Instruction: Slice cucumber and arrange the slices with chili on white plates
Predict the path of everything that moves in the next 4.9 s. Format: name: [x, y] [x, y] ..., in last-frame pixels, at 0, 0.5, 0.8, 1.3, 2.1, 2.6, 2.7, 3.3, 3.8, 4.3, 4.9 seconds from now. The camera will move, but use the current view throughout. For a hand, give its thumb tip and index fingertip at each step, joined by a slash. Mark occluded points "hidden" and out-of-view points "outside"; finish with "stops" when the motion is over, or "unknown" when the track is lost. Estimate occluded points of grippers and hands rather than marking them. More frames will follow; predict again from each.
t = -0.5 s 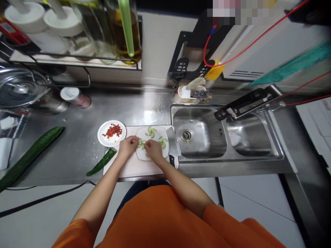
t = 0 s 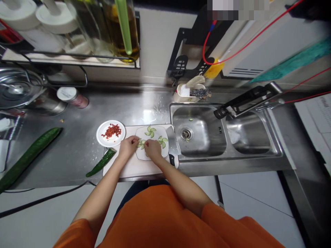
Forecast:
small red chili piece: hidden hidden hidden hidden hidden hidden [115, 135] [136, 144] [141, 144] stops
left hand: [137, 141]/[138, 140] [137, 141]/[138, 139] [138, 140]/[140, 139] [138, 141]/[140, 139] [133, 141]/[135, 140] [116, 135]/[115, 135] [117, 135]/[116, 135] [134, 144]/[136, 143] [139, 144]/[141, 145] [139, 145]/[141, 146] [137, 146]/[138, 146]
right hand: [147, 144]/[145, 145] [147, 143]/[145, 145] [146, 143]/[145, 145] [146, 143]/[145, 145] [150, 146]/[148, 146] [152, 150]/[150, 151] [152, 150]/[150, 151] [152, 148]/[150, 149] [145, 144]/[142, 143] stops

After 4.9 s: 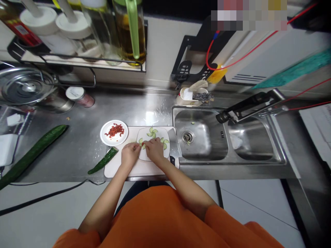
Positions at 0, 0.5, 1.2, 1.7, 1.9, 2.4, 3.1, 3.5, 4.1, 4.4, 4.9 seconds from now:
small red chili piece: hidden [119, 136] [146, 135] [152, 133] stops
small red chili piece: hidden hidden hidden hidden hidden hidden hidden hidden [118, 134] [119, 135] [152, 154]
left hand: [139, 146]/[139, 146] [120, 137]/[120, 137] [143, 134]/[144, 135] [151, 133]/[149, 136] [151, 133]/[150, 135] [151, 132]/[150, 135] [149, 131]/[149, 132] [126, 136]/[125, 137] [121, 135]/[120, 133] [123, 137]/[123, 136] [150, 155]/[151, 156]
right hand: [147, 145]/[143, 143] [150, 147]/[147, 144] [159, 142]/[157, 139] [157, 137]/[154, 133] [157, 137]/[153, 133] [156, 136]/[153, 133] [158, 137]/[155, 133] [160, 140]/[157, 137] [161, 144]/[158, 141] [164, 146]/[161, 143] [157, 157]/[154, 154]

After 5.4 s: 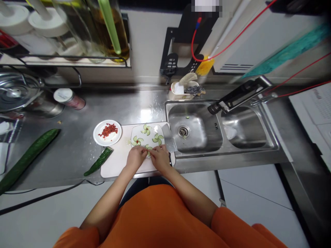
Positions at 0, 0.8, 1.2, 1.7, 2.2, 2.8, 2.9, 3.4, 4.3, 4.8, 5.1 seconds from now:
small red chili piece: hidden hidden hidden hidden [113, 134] [156, 140] stops
left hand: [146, 151]/[146, 153] [146, 151]/[147, 151] [138, 148]/[139, 148] [117, 134]/[116, 134] [117, 134]/[116, 136] [155, 140]/[155, 141] stops
right hand: [151, 153]/[147, 150] [151, 153]/[148, 150] [153, 151]/[150, 149] [154, 149]/[152, 147] [158, 148]/[155, 146] [163, 141]/[161, 139] [163, 140]/[160, 138] stops

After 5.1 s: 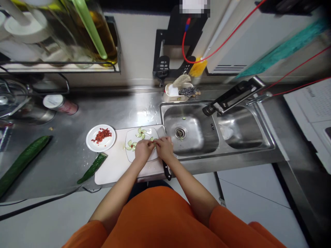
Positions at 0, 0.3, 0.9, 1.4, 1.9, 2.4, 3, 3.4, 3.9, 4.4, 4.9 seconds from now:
small red chili piece: [154, 142] [154, 142] [154, 142] [153, 143] [147, 143] [149, 143] [153, 143] stops
left hand: [152, 143]/[152, 144] [152, 143]/[152, 144] [152, 143]/[152, 144] [151, 143]/[150, 143] [145, 144]/[145, 144] [147, 144]/[148, 143] [152, 143]/[153, 144] [152, 143]/[152, 144] [152, 143]/[152, 144] [148, 143]/[148, 142] [124, 159]/[123, 156]
right hand: [156, 142]/[153, 141] [156, 143]/[153, 141] [156, 143]/[154, 141] [157, 141]/[155, 141] [156, 139]/[156, 141] [155, 140]/[155, 142] [155, 140]/[155, 142] [155, 140]/[154, 142] [157, 140]/[156, 142] [159, 140]/[158, 142] [164, 150]/[162, 148]

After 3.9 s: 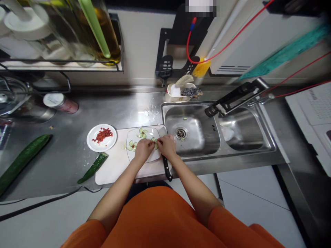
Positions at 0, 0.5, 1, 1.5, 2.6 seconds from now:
left hand: [153, 144]/[154, 144] [149, 144]/[149, 143] [125, 160]/[124, 156] [131, 159]/[130, 155] [133, 157]/[130, 154]
right hand: [158, 141]/[157, 142] [160, 141]/[159, 142] [165, 151]/[163, 148] [163, 154]/[161, 151] unknown

